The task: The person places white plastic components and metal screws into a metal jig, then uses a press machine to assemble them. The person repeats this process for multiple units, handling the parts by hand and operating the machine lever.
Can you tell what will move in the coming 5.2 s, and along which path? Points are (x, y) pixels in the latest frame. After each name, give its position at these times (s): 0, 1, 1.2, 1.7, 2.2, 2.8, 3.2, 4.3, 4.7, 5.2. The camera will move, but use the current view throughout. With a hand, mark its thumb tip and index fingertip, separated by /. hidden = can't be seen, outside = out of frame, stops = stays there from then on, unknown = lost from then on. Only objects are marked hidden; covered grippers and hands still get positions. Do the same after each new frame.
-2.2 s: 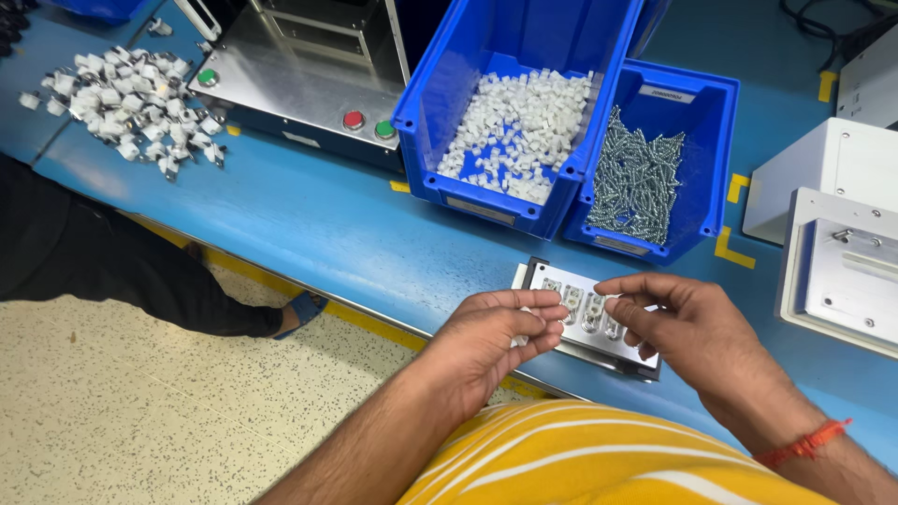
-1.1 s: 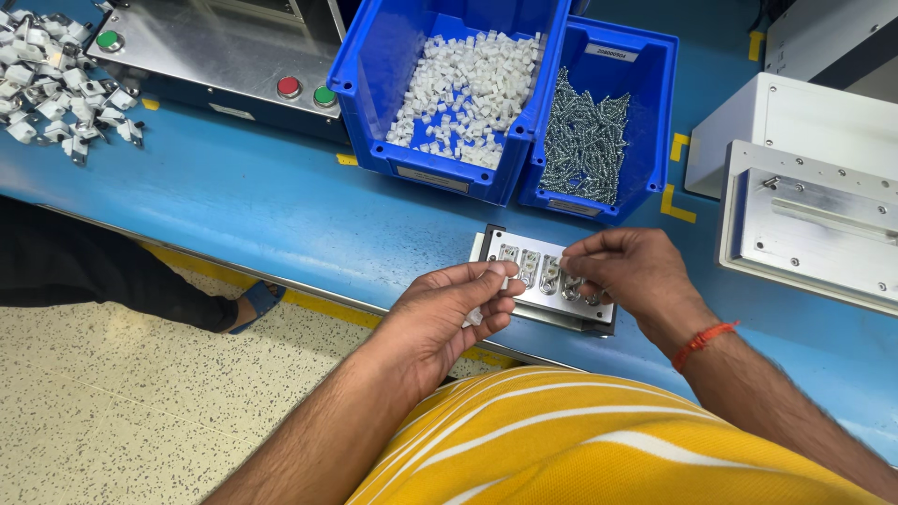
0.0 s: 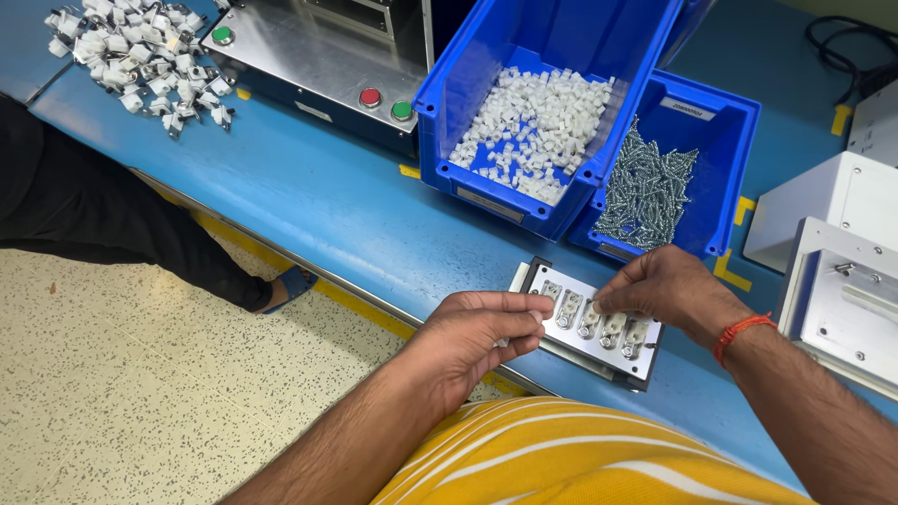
handful of small white plastic pieces: (502, 341) (508, 342) (509, 340) (513, 337) (523, 326) (500, 318) (495, 328) (497, 324) (498, 329) (496, 336)
small white plastic insert: hidden (542, 318) (541, 313) (563, 307) (586, 297) (575, 303) (572, 303) (571, 301) stops
left hand: (538, 321)/(547, 312) (545, 321)/(557, 311) (544, 316)/(556, 304) (552, 303)/(564, 298) (573, 294)/(571, 298) (510, 288)/(527, 296) (522, 295)/(538, 300) (521, 277)/(541, 296) (522, 281)/(544, 300) (531, 304)/(539, 300)
right hand: (599, 308)/(605, 308) (581, 302)/(607, 318) (582, 303)/(608, 323) (574, 313)/(572, 291) (593, 317)/(582, 288) (582, 315)/(580, 308) (577, 306)/(582, 306) (578, 306)/(577, 294) (578, 314)/(568, 297) (588, 313)/(571, 305)

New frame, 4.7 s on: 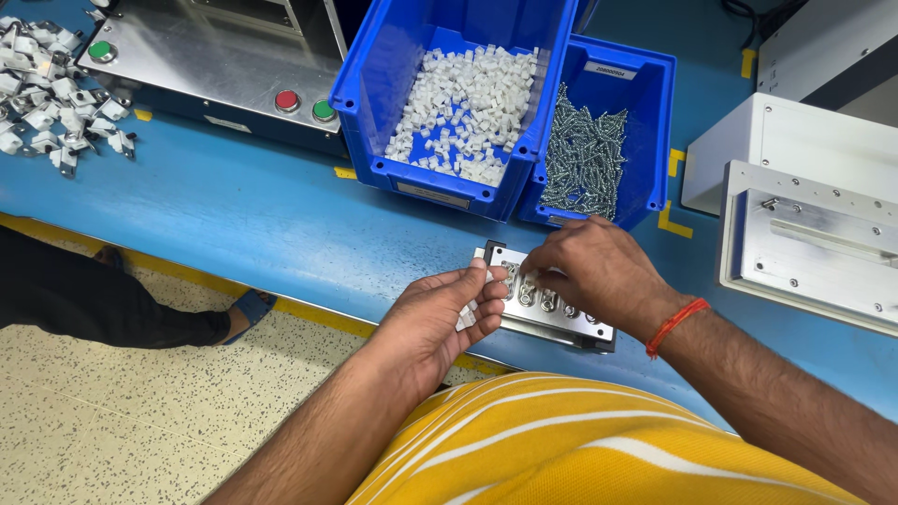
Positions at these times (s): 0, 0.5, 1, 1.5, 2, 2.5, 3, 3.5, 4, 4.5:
handful of small white plastic pieces: (466, 316) (466, 323) (472, 314) (457, 140) hidden hidden hidden hidden hidden hidden
small white plastic insert: hidden (506, 280) (513, 268) (544, 267) (515, 269) (512, 277) hidden hidden hidden hidden
left hand: (481, 264)/(506, 278) (494, 285)/(502, 280) (503, 265)/(512, 273) (457, 75)/(472, 99) (443, 189)/(443, 176) (442, 278)/(448, 267) (503, 286)/(482, 270) (513, 277)/(484, 270) (507, 276)/(478, 267) (493, 294)/(496, 267)
right hand: (540, 285)/(529, 271) (550, 282)/(533, 278) (524, 292)/(517, 251) (546, 276)/(543, 268) (524, 272)/(522, 272) (517, 272)/(522, 269) (527, 300)/(535, 267) (559, 317)/(570, 277) (582, 324)/(597, 284) (571, 303)/(584, 280)

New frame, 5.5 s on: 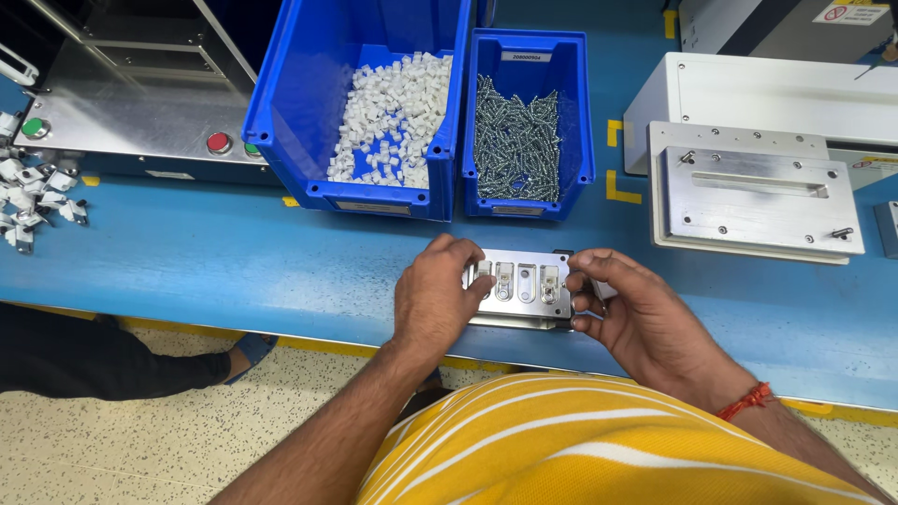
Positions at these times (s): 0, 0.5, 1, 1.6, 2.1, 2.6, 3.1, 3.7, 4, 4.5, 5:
handful of white plastic and metal assemblies: (480, 276) (536, 121) hidden hidden (508, 205) (403, 278) (429, 302) (448, 286) (437, 281) (440, 291) (432, 293)
white plastic and metal assembly: (504, 281) (504, 281) (504, 281) (504, 281) (504, 281) (504, 281) (512, 245) (473, 252) (450, 250) (454, 264) (454, 260)
white plastic and metal assembly: (550, 283) (550, 283) (550, 283) (550, 283) (550, 283) (550, 283) (550, 283) (554, 278) (555, 279) (539, 243) (452, 283)
left hand: (491, 287)/(477, 265) (638, 150)/(644, 114) outside outside (489, 124)/(550, 145) (417, 208)/(428, 229) (460, 231)/(477, 253) (463, 229)/(473, 249) (435, 220)/(457, 239) (438, 234)/(465, 249) (437, 239)/(468, 252)
right hand: (590, 261)/(578, 267) (656, 186)/(637, 171) (851, 63)/(808, 97) (779, 16)/(739, 84) (489, 236)/(498, 158) (536, 294)/(541, 250) (519, 268)/(521, 239) (548, 288)/(573, 276) (552, 271)/(572, 268) (537, 236)/(547, 240) (459, 293)/(469, 264)

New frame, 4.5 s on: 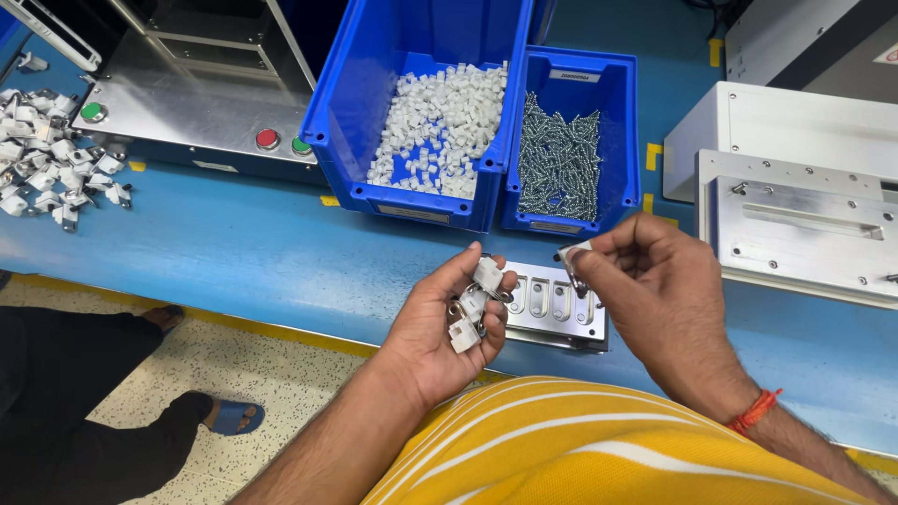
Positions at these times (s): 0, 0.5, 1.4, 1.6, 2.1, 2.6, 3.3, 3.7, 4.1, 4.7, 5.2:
five-slot metal jig plate: (543, 300) (543, 300) (543, 300) (543, 300) (543, 300) (549, 303) (823, 424) outside outside outside outside
handful of white plastic and metal assemblies: (474, 303) (467, 304) (123, 191) (138, 197) hidden hidden hidden hidden hidden hidden hidden
white plastic and metal assembly: (575, 262) (477, 295) hidden hidden hidden hidden hidden hidden hidden hidden hidden
left hand: (474, 245)/(498, 262) (472, 250)/(501, 265) (48, 194)/(113, 213) (242, 200)/(245, 216) (502, 351)/(507, 263) (492, 321)/(515, 263) (746, 483)/(758, 359) (882, 472)/outside (795, 425)/(788, 362) (570, 485)/(547, 472) outside
right hand: (575, 255)/(584, 260) (493, 307)/(504, 277) (521, 341)/(534, 325) (530, 349)/(544, 332) (609, 433)/(634, 415) (666, 478)/(675, 451) (841, 425)/(787, 408) outside outside outside outside

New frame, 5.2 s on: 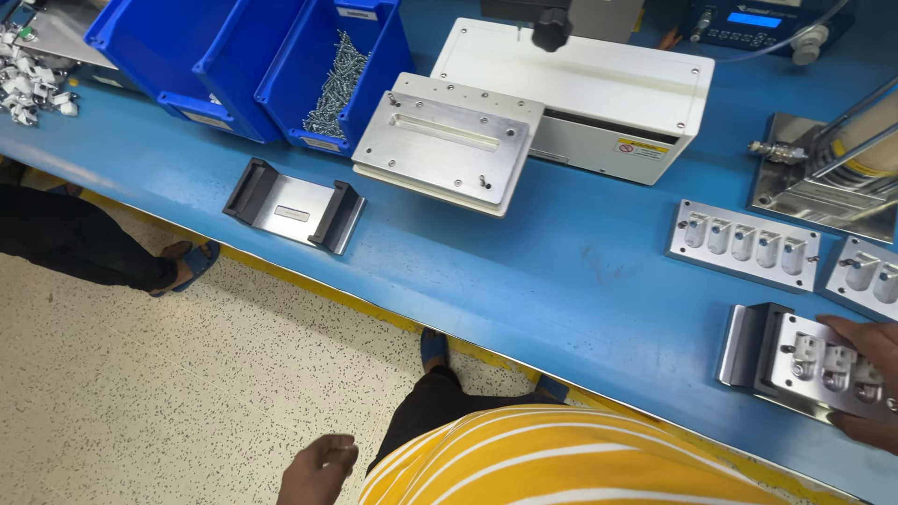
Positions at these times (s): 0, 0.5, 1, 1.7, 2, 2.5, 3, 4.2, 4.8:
metal jig plate loaded with white parts: (839, 368) (657, 217) (406, 120) (415, 132) stops
left hand: (353, 449)/(349, 442) (340, 408)/(341, 402) (314, 377)/(319, 376) (343, 399)/(347, 396) (352, 435)/(349, 431) (354, 446)/(350, 444) (338, 386)/(338, 384) (310, 388)/(314, 390) (309, 377)/(314, 379)
right hand: (767, 371)/(832, 320) (668, 284)/(714, 159) (490, 193)/(507, 94) (587, 139)/(613, 98) (704, 27)/(710, 8) outside (595, 298)/(629, 262) (656, 300)/(688, 277) (650, 298)/(689, 268)

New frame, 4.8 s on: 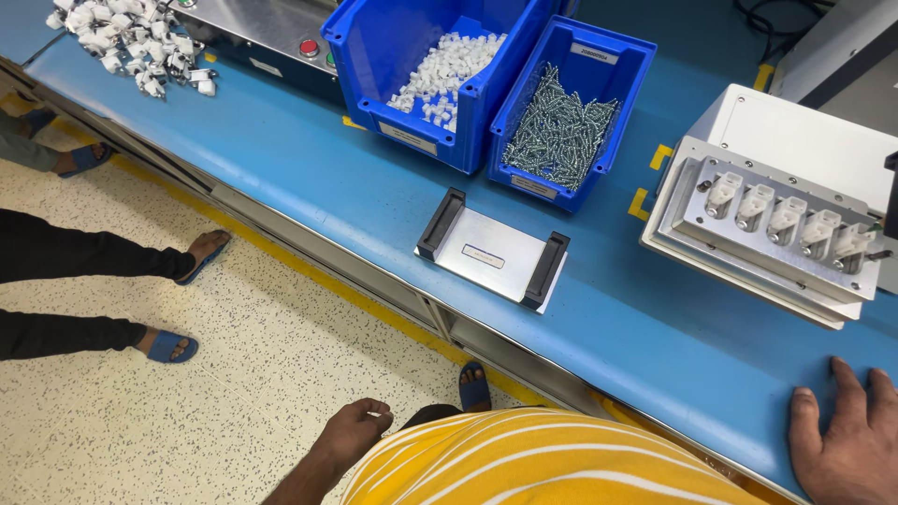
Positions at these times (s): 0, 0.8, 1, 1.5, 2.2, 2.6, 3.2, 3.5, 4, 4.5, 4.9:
small bunch of metal screws: hidden hidden hidden hidden hidden hidden (548, 180) (556, 166) (554, 153) (575, 138) (560, 131)
left hand: (389, 418)/(389, 419) (389, 432)/(385, 429) (402, 419)/(399, 417) (449, 372)/(442, 382) (537, 173)/(537, 157) (538, 200)/(546, 160) (550, 194)/(553, 175) (562, 177)/(561, 166) (557, 141)/(558, 143) (573, 138)/(580, 137) (564, 134)/(569, 130)
right hand: (801, 395)/(848, 370) (795, 398)/(835, 377) (787, 399)/(829, 367) (761, 393)/(802, 361) (761, 403)/(801, 371) (760, 411)/(814, 385) (713, 441)/(783, 421) (717, 448)/(785, 426) (723, 453)/(791, 430) (726, 452)/(793, 430) (714, 444)/(785, 421)

